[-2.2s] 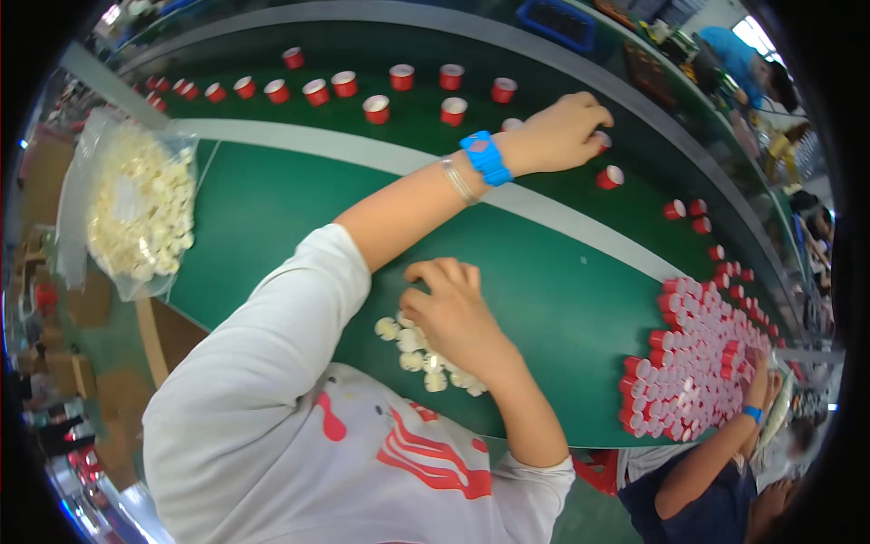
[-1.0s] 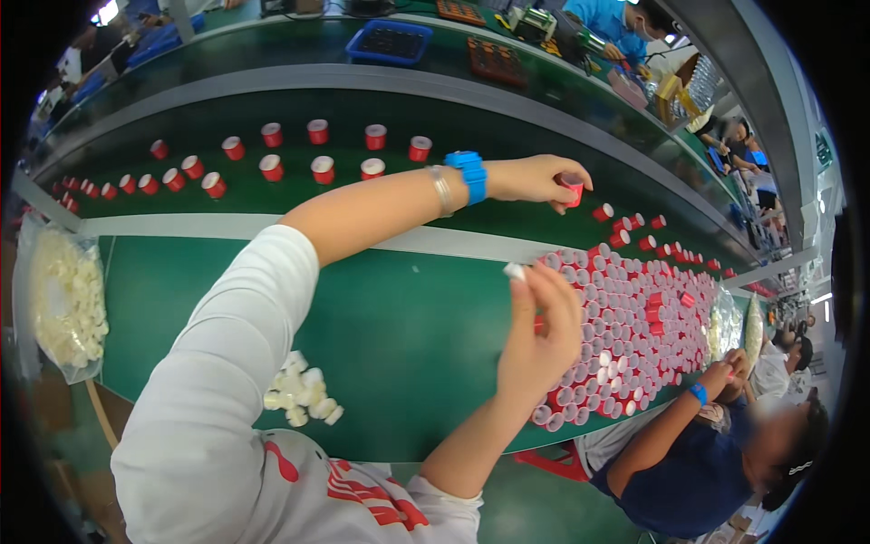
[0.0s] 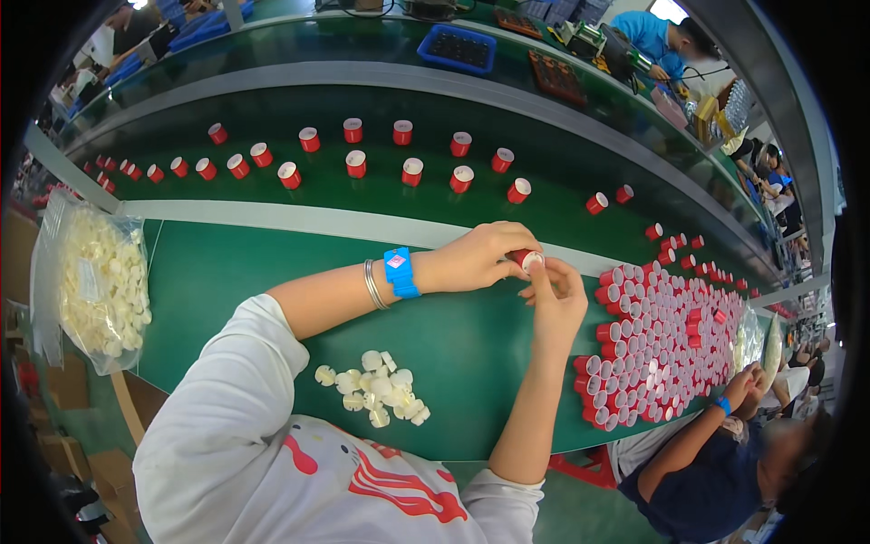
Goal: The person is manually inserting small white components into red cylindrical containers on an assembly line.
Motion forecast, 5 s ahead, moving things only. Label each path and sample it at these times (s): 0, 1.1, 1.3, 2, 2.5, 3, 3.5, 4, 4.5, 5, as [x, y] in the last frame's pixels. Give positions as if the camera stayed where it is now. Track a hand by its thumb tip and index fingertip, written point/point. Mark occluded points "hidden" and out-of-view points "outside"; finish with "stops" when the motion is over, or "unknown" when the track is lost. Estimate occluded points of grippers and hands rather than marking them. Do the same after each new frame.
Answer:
red cylindrical container: [525, 260] [555, 208] [560, 201] stops
red cylindrical container: hidden hidden hidden [522, 267] [501, 216] [498, 222] [484, 238] [486, 264] [488, 272] [489, 277]
small white plastic insert: hidden hidden hidden hidden hidden [498, 272] [521, 266] [506, 269] [494, 272] hidden
left hand: [522, 278]/[538, 256] [565, 219]/[570, 198] [525, 208]/[543, 175] [517, 271]/[538, 236] [498, 218]/[510, 206] [489, 231]/[507, 211] [486, 262]/[504, 231] [485, 283]/[502, 258] [485, 279]/[500, 261] [484, 284]/[502, 269]
right hand: [538, 262]/[540, 266] [687, 254]/[687, 255] [673, 246]/[679, 245] [552, 266]/[554, 266] [339, 378]/[333, 367] [492, 281]/[499, 268] [519, 272]/[525, 261] [517, 273]/[515, 270] [499, 270]/[503, 274] [493, 271]/[498, 276]

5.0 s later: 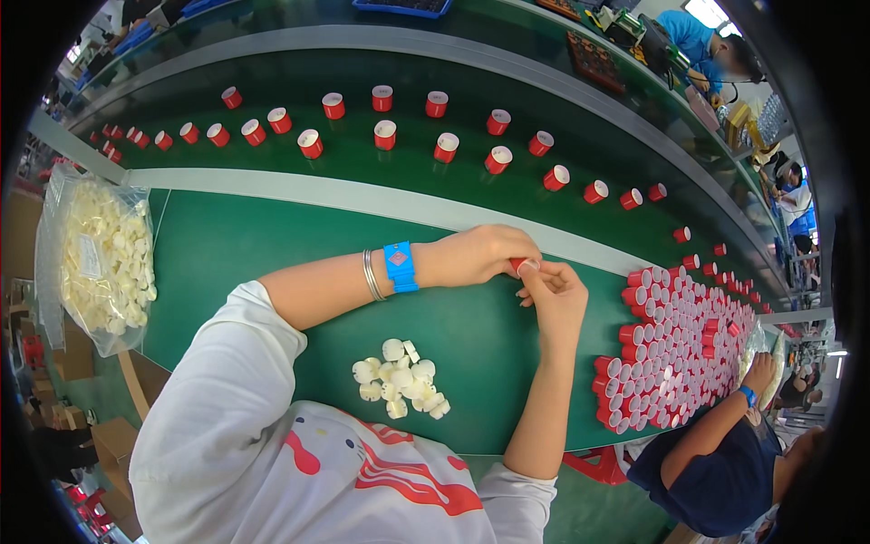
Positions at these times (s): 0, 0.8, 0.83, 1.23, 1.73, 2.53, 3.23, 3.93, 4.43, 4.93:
red cylindrical container: [522, 267] [561, 192] [563, 189] [577, 158] stops
red cylindrical container: hidden hidden hidden hidden hidden [535, 249] [527, 266] [547, 183] [536, 177] [525, 172]
small white plastic insert: hidden hidden hidden hidden [442, 402] [580, 268] [536, 265] hidden hidden hidden
left hand: [516, 273]/[535, 259] [584, 157]/[587, 141] [589, 159]/[594, 143] [540, 157]/[551, 141] [588, 323]/[607, 319] [544, 266]/[558, 241] [524, 274]/[542, 260] [540, 199]/[551, 184] [549, 178]/[561, 157] [600, 381]/[614, 381]
right hand: [527, 261]/[530, 266] [525, 269]/[524, 273] [514, 275]/[514, 276] [378, 371]/[375, 356] [438, 410]/[449, 389] [587, 275]/[585, 269] [540, 261]/[539, 267] [521, 270]/[526, 274] [376, 334]/[388, 323] [451, 394]/[442, 376]

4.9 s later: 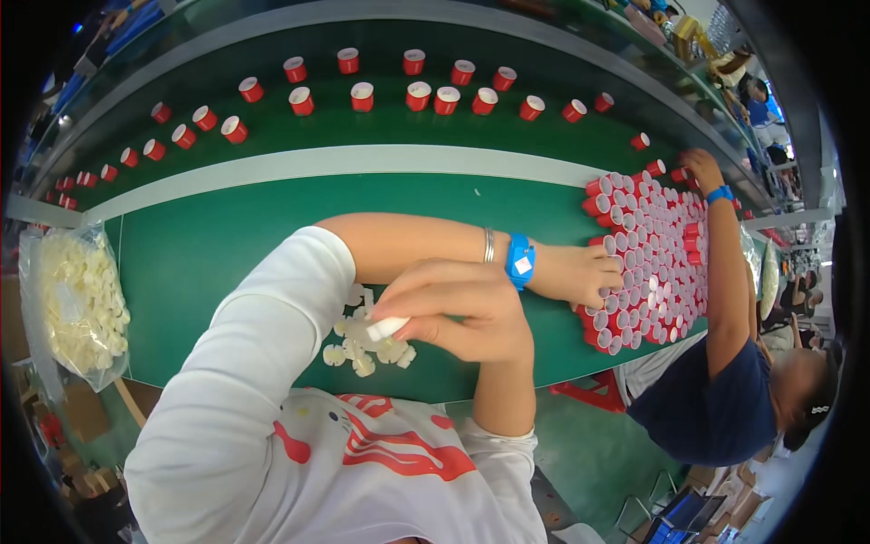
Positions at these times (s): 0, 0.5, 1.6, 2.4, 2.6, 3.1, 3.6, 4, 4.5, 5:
red cylindrical container: hidden [491, 176] [480, 205] stops
red cylindrical container: hidden hidden hidden hidden hidden [477, 161] [465, 193] [464, 204] [422, 189] [434, 198]
small white plastic insert: [387, 328] [531, 184] hidden hidden hidden hidden hidden hidden hidden hidden
small white plastic insert: hidden hidden hidden [384, 338] [416, 339] [539, 188] [487, 196] [479, 206] [442, 190] hidden
left hand: [579, 304]/[594, 301] [495, 199]/[508, 169] [483, 218]/[504, 193] [564, 292]/[584, 290] [597, 326]/[602, 321] [495, 179]/[510, 151] [476, 209]/[493, 184] [474, 215]/[492, 192] [438, 212]/[449, 182] [443, 213]/[456, 170]
right hand: [396, 333]/[379, 313] [540, 189]/[539, 188] [487, 196]/[498, 202] [375, 345]/[374, 319] [406, 367]/[405, 327] [546, 197]/[544, 188] [497, 196]/[502, 196] [481, 198]/[490, 203] [388, 286]/[406, 278] [439, 261]/[433, 244]

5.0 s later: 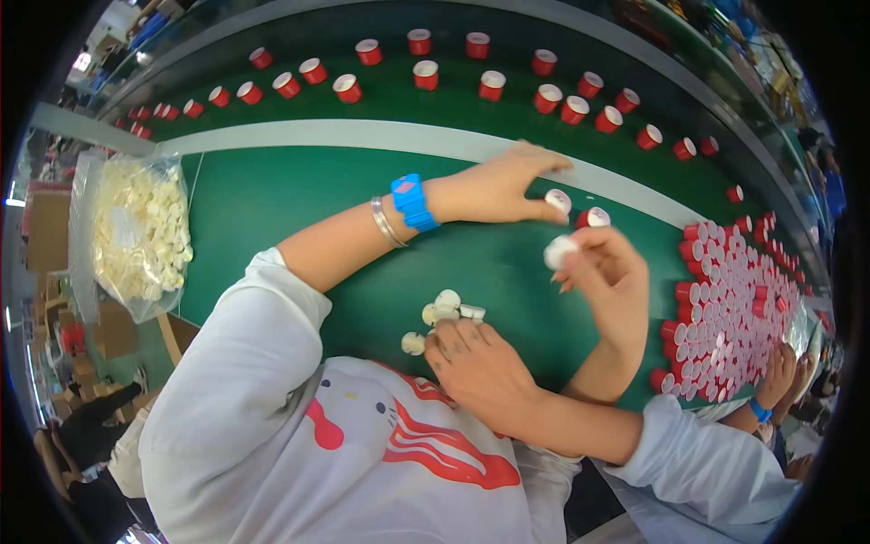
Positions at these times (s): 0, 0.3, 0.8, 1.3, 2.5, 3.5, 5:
red cylindrical container: hidden hidden hidden [660, 202] [603, 214] hidden hidden
small white plastic insert: [560, 253] [684, 264] [678, 278] [694, 239] [609, 215] hidden hidden
small white plastic insert: hidden hidden hidden hidden hidden [493, 283] [602, 211]
left hand: [552, 219]/[571, 179] [649, 288]/[667, 269] [678, 326]/[695, 304] [665, 224]/[672, 192] [600, 224]/[629, 205] [558, 181]/[574, 142] [584, 217]/[611, 199]
right hand: [549, 269]/[545, 251] [621, 280]/[626, 262] [675, 306]/[687, 288] [653, 259]/[650, 248] [619, 208]/[620, 216] [485, 296]/[497, 282] [605, 211]/[607, 214]

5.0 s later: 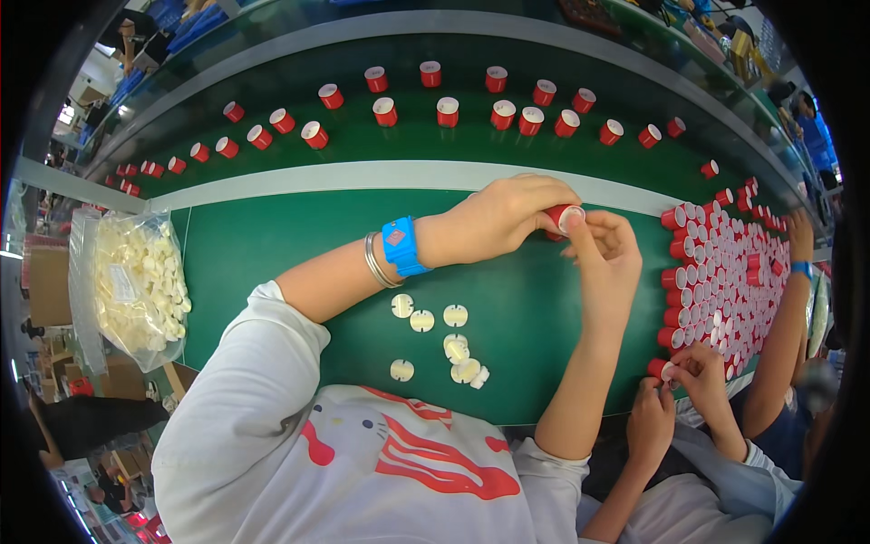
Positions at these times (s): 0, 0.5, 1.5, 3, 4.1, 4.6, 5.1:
red cylindrical container: [564, 219] [565, 232] [481, 240] hidden [468, 238] stops
red cylindrical container: hidden hidden hidden [544, 222] [481, 210] [465, 193] [463, 190]
small white plastic insert: hidden hidden [567, 248] [524, 286] [603, 425] [629, 413] [622, 422]
left hand: [553, 228]/[577, 206] [554, 236]/[581, 218] [490, 256]/[494, 223] [537, 253]/[566, 204] [474, 246]/[483, 165] [461, 229]/[465, 146] [461, 225]/[461, 144]
right hand: [575, 218]/[578, 221] [574, 223]/[579, 230] [560, 259]/[576, 240] [529, 325]/[552, 296] [612, 432]/[612, 434] [628, 382]/[629, 382] [659, 403]/[658, 400]

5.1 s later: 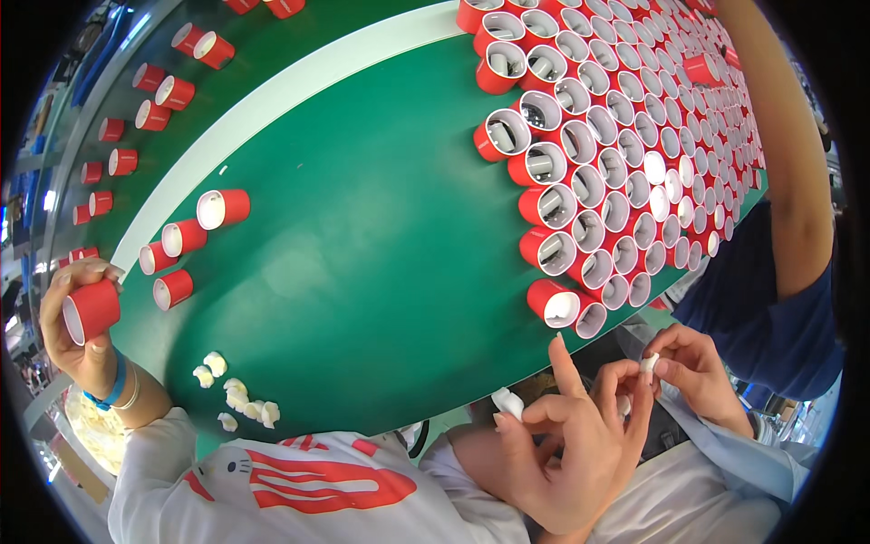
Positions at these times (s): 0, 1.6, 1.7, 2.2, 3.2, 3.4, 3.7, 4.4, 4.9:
red cylindrical container: [90, 311] [122, 339] [125, 329] [161, 324] [152, 142] [202, 163] [204, 165] [210, 169] [210, 169]
red cylindrical container: hidden hidden hidden hidden hidden hidden hidden [330, 236] [190, 244]
small white plastic insert: [507, 403] [117, 348] [128, 327] [170, 317] [152, 135] [201, 158] [203, 160] stops
small white plastic insert: hidden [195, 382] [195, 382] [195, 382] [195, 370] [177, 354] [306, 323] [325, 311] [206, 284]
left hand: [99, 352]/[68, 274] [198, 312]/[163, 252] [199, 301]/[167, 250] [214, 298]/[197, 261] [215, 116]/[212, 75] [258, 149]/[259, 116] [326, 148]/[331, 94] [363, 305]/[362, 213] [223, 294]/[201, 205]
right hand: [574, 354]/[575, 342] [183, 299]/[192, 279] [191, 285]/[203, 266] [212, 260]/[231, 248] [221, 358]/[208, 348] [222, 349]/[209, 340] [329, 314]/[333, 301] [342, 294]/[360, 283] [265, 258]/[278, 234]

